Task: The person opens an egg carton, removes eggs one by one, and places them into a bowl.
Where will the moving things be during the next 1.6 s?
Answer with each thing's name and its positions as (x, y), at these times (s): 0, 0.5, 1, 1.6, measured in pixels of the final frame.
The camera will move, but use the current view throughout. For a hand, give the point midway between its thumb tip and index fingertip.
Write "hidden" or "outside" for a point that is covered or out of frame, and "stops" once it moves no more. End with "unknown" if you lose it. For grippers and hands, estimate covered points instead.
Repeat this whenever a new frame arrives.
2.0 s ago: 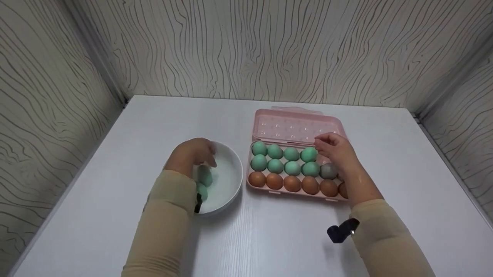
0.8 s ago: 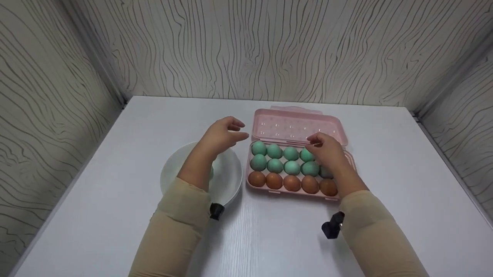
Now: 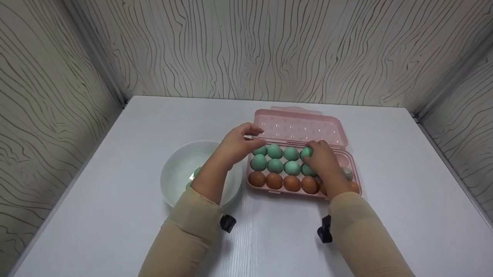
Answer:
mint green egg: (307, 154) (306, 154) (308, 152) (310, 142)
right hand: (310, 156) (308, 157) (312, 155) (313, 144)

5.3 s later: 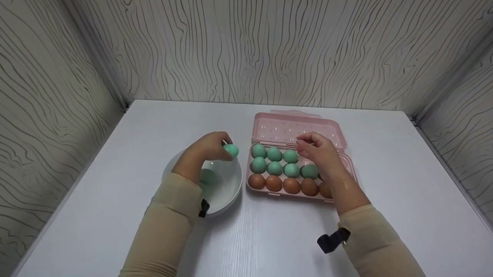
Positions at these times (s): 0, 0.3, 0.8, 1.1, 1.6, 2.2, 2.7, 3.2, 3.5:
mint green egg: (230, 151) (229, 160) (223, 170) (223, 170) (219, 175) (216, 180) stops
left hand: (238, 160) (235, 167) (229, 179) (227, 178) (223, 180) (221, 181) (228, 172) (237, 153) (244, 144)

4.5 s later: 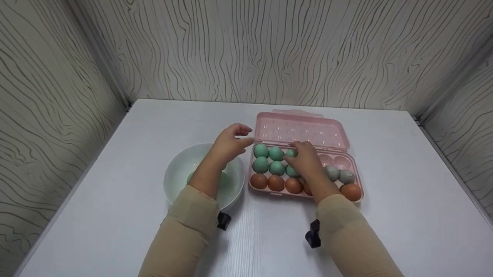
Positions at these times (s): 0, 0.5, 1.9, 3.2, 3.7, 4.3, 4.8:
mint green egg: (291, 155) (290, 155) (292, 152) (275, 145) (270, 146) (262, 142) (249, 138)
left hand: (259, 142) (266, 153) (269, 154) (278, 151) (279, 152) (271, 150) (258, 146)
right hand: (293, 156) (291, 159) (297, 153) (282, 147) (277, 148) (278, 146) (283, 147)

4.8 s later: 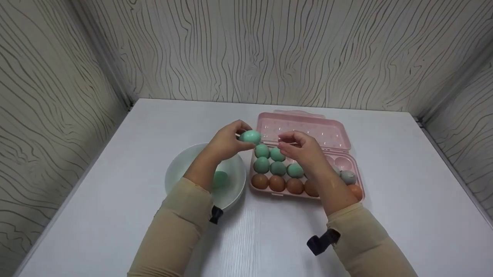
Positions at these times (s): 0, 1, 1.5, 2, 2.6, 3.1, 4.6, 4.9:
mint green egg: (250, 138) (227, 145) (224, 155) (219, 163) (218, 169) (217, 176) stops
left hand: (259, 146) (236, 153) (230, 164) (226, 171) (224, 177) (222, 178) (240, 158) (249, 156)
right hand: (284, 148) (291, 146) (294, 148) (292, 147) (292, 148) (298, 149) (363, 172) (361, 175)

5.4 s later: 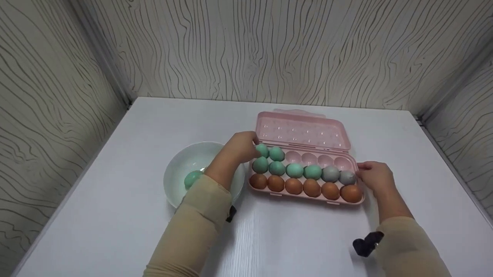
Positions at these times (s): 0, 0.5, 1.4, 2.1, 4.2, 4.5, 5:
mint green egg: (277, 154) (277, 154) hidden hidden (255, 140) (242, 145) (224, 156)
left hand: (265, 156) (283, 162) (288, 158) (288, 160) (263, 145) (250, 150) (234, 159)

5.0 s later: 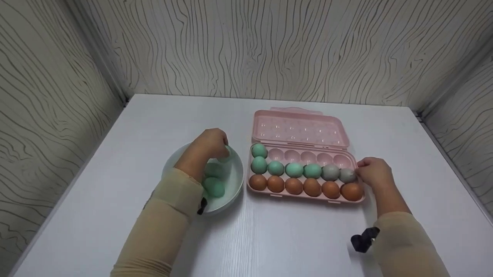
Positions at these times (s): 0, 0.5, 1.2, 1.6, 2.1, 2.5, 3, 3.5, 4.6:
mint green egg: (223, 154) (221, 159) (221, 172) stops
left hand: (233, 157) (229, 161) (226, 173) (225, 176) (227, 175) (229, 170) (241, 152) (258, 143) (272, 154)

